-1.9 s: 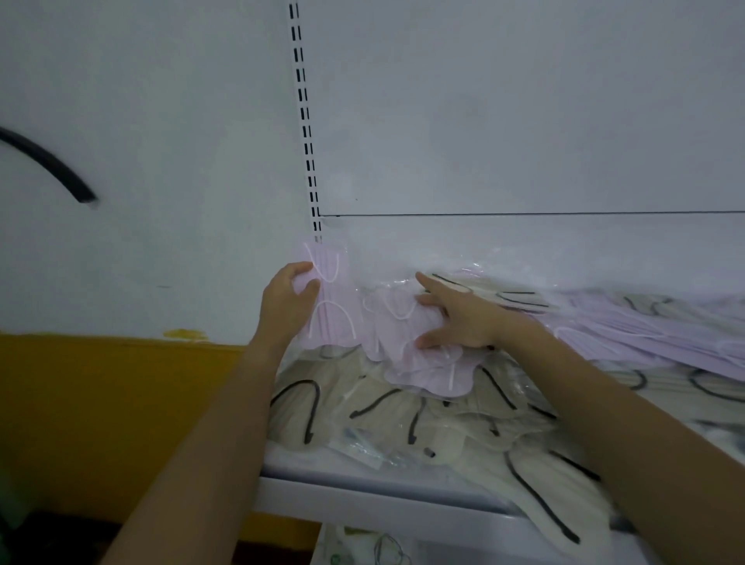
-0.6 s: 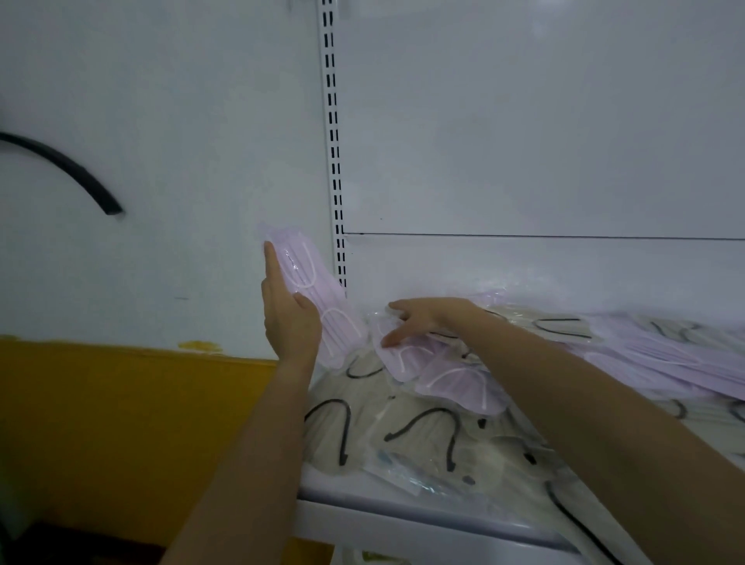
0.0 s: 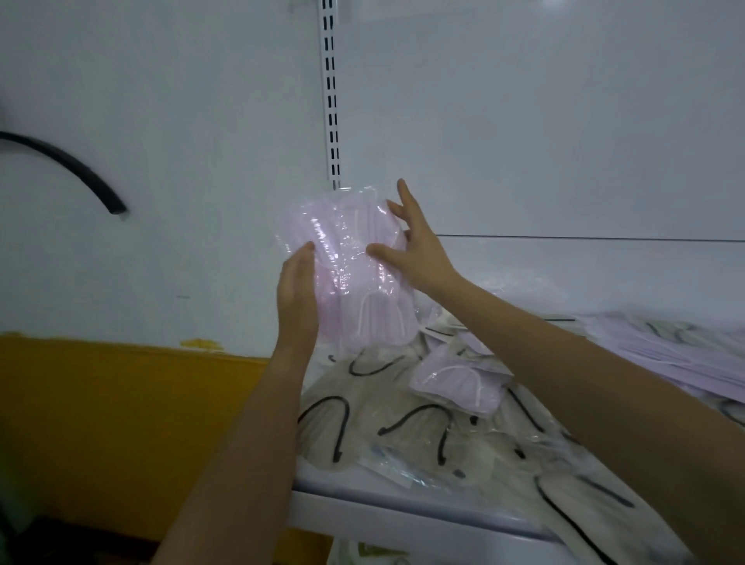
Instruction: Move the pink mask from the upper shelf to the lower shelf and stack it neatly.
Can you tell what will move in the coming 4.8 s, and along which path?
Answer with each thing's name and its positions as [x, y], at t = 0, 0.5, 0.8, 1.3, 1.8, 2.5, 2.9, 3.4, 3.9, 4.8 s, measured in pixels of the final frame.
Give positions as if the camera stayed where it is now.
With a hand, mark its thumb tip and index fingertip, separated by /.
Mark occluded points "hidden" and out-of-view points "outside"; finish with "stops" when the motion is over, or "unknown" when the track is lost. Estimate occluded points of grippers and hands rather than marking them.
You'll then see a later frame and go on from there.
stack of pink wrapped masks: [343, 270] [357, 280] [344, 267] [355, 341] [425, 363] [534, 340] [565, 300] [529, 297] [539, 300] [530, 302]
pink wrapped mask: [461, 377] [461, 377] [459, 417] [505, 420] [697, 475] hidden hidden hidden hidden hidden
pink wrapped mask: hidden hidden hidden hidden hidden outside outside [736, 292] hidden hidden
pink wrapped mask: hidden hidden hidden hidden hidden hidden hidden hidden [630, 351] [671, 349]
left hand: [315, 254]/[312, 240] [335, 275]/[325, 245] [318, 261]/[310, 228] [326, 331]/[319, 290] [399, 344]/[378, 288] [508, 323]/[490, 271] [536, 281]/[532, 239] [517, 279]/[500, 251] [522, 301]/[502, 258] [507, 301]/[499, 263]
right hand: [368, 245]/[402, 183] [431, 327]/[423, 278] [483, 443]/[437, 412] [519, 437]/[528, 357] outside outside outside/[726, 311] [726, 268]/[710, 233] [650, 346]/[664, 323] [698, 350]/[690, 316]

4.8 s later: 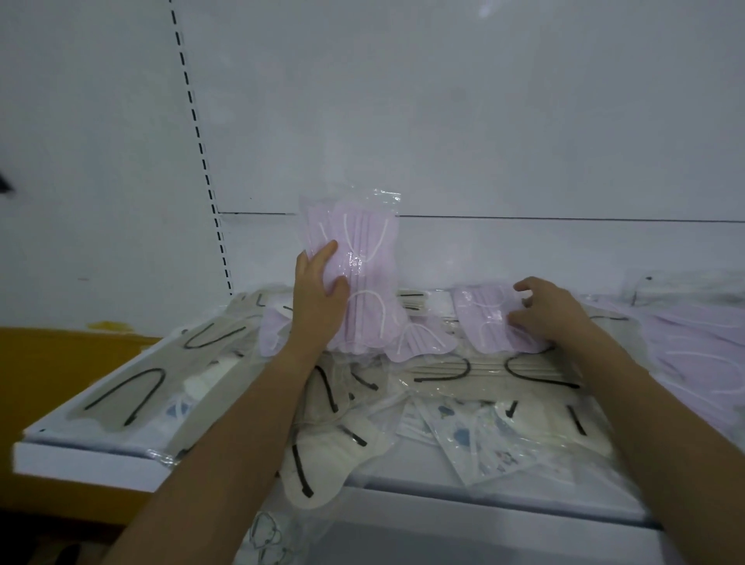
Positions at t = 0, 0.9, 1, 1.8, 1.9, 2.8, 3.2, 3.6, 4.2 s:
stack of pink wrapped masks: [359, 276] [334, 257] [337, 257] [400, 233] [400, 211] outside outside [366, 522] [332, 539]
pink wrapped mask: [421, 337] [431, 333] [439, 329] hidden hidden hidden hidden hidden hidden
left hand: [336, 275]/[331, 240] [319, 264]/[302, 230] [321, 266]/[305, 230] [386, 248]/[365, 197] [380, 229]/[344, 164] outside outside [349, 547]/[330, 542] outside
right hand: [510, 317]/[515, 288] [430, 336]/[444, 297] [448, 329]/[450, 294] [413, 257]/[457, 190] [414, 234]/[449, 177] outside outside outside/[396, 526] outside/[389, 560]

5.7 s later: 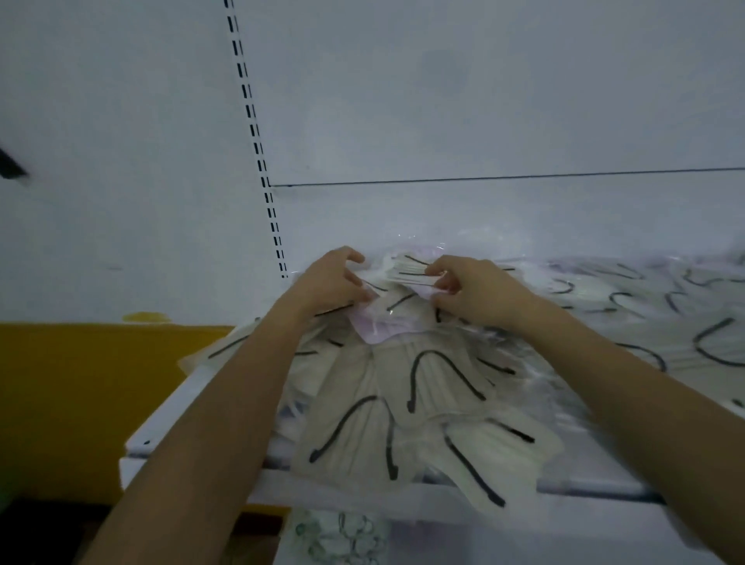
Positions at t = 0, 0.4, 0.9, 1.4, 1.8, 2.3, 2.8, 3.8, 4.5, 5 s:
stack of pink wrapped masks: hidden hidden [357, 302] [357, 291] [317, 237] [262, 198] [335, 308] [447, 223] outside outside
pink wrapped mask: hidden [433, 308] [433, 308] [433, 308] [431, 304] [424, 319] [433, 330] hidden hidden hidden
left hand: [371, 296]/[359, 263] [369, 292]/[336, 295] [371, 284]/[336, 298] [356, 299]/[350, 290] [292, 224]/[287, 188] [230, 199]/[211, 177] [313, 313]/[312, 276] [427, 200]/[401, 136] outside outside
right hand: [428, 294]/[422, 270] [433, 284]/[427, 276] [433, 286]/[427, 275] [427, 293]/[426, 272] [431, 315]/[427, 267] [437, 322]/[429, 272] [427, 326]/[426, 272] [550, 227]/[537, 199] outside outside

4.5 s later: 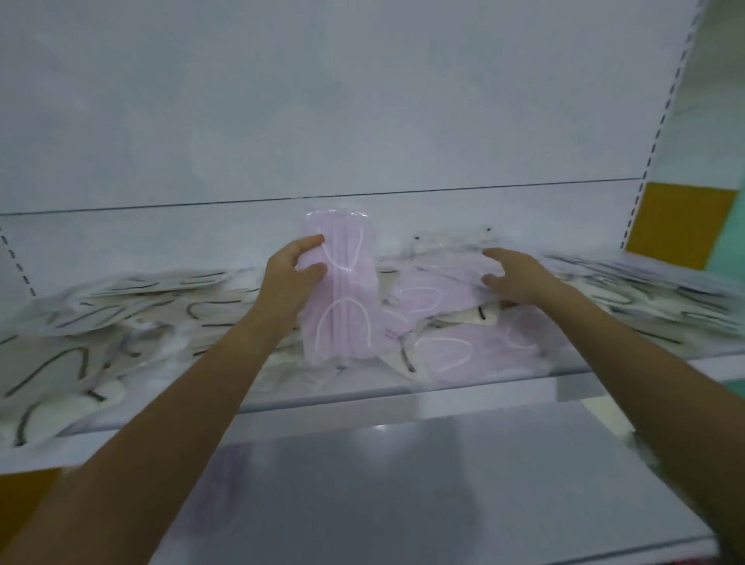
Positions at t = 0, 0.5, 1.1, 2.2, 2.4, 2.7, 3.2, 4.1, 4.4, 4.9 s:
stack of pink wrapped masks: [341, 287] [407, 250] [361, 249] [323, 218] [341, 215] [378, 229] [315, 227] [378, 232] [390, 242] [309, 220]
pink wrapped mask: [466, 270] [466, 270] [480, 257] hidden hidden hidden hidden hidden hidden hidden
pink wrapped mask: hidden hidden hidden [433, 267] [463, 205] hidden hidden hidden hidden hidden
pink wrapped mask: hidden hidden [429, 288] [429, 288] [429, 288] [429, 288] [442, 250] [442, 214] hidden hidden
pink wrapped mask: hidden hidden hidden hidden hidden hidden hidden [432, 296] [435, 282] [441, 259]
left hand: [319, 267]/[320, 235] [390, 234]/[388, 208] [342, 241]/[336, 214] [302, 231]/[295, 203] [330, 217]/[321, 199] [370, 233]/[348, 205] [318, 240]/[304, 215] [365, 233]/[332, 201] [387, 229]/[364, 212] [317, 227]/[292, 202]
right hand: [482, 277]/[485, 249] [508, 270]/[505, 252] [490, 241]/[477, 210] [460, 272]/[445, 245] [461, 198]/[463, 182] [409, 206]/[431, 190] [467, 238]/[462, 214] [453, 224]/[467, 200] [418, 235]/[438, 209] [463, 242]/[455, 217]

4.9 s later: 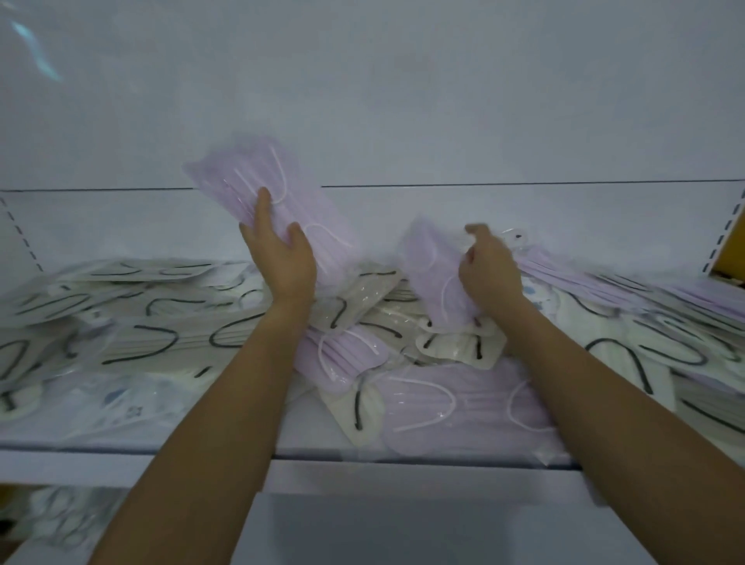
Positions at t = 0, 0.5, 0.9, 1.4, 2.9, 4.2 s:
stack of pink wrapped masks: [283, 215] [340, 173] [157, 235] [220, 234] [232, 340] [186, 446]
pink wrapped mask: [341, 355] [341, 355] [321, 349] [490, 232] hidden hidden
pink wrapped mask: [468, 410] [468, 410] [468, 410] [468, 410] [528, 428] hidden
left hand: [291, 225]/[264, 193] [337, 175]/[306, 138] [151, 245]/[127, 196] [209, 238]/[197, 201] [229, 348]/[193, 319] [136, 461]/outside
right hand: [476, 254]/[471, 221] [399, 164]/[417, 128] [337, 368]/[360, 293] [536, 222]/[527, 148] [478, 423]/[470, 328] [181, 498]/[220, 407]

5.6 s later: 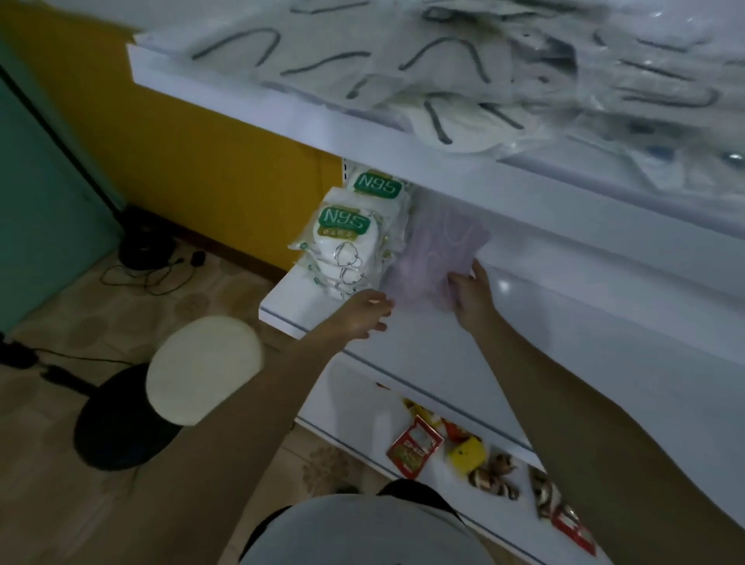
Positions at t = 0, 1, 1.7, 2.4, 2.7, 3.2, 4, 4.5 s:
stack of pink wrapped masks: [434, 254] [430, 270] [430, 270] hidden hidden hidden hidden hidden
left hand: [395, 299]/[388, 298] [388, 380]/[394, 373] outside outside outside outside unknown
right hand: [443, 281]/[447, 258] [431, 406]/[433, 375] outside unknown

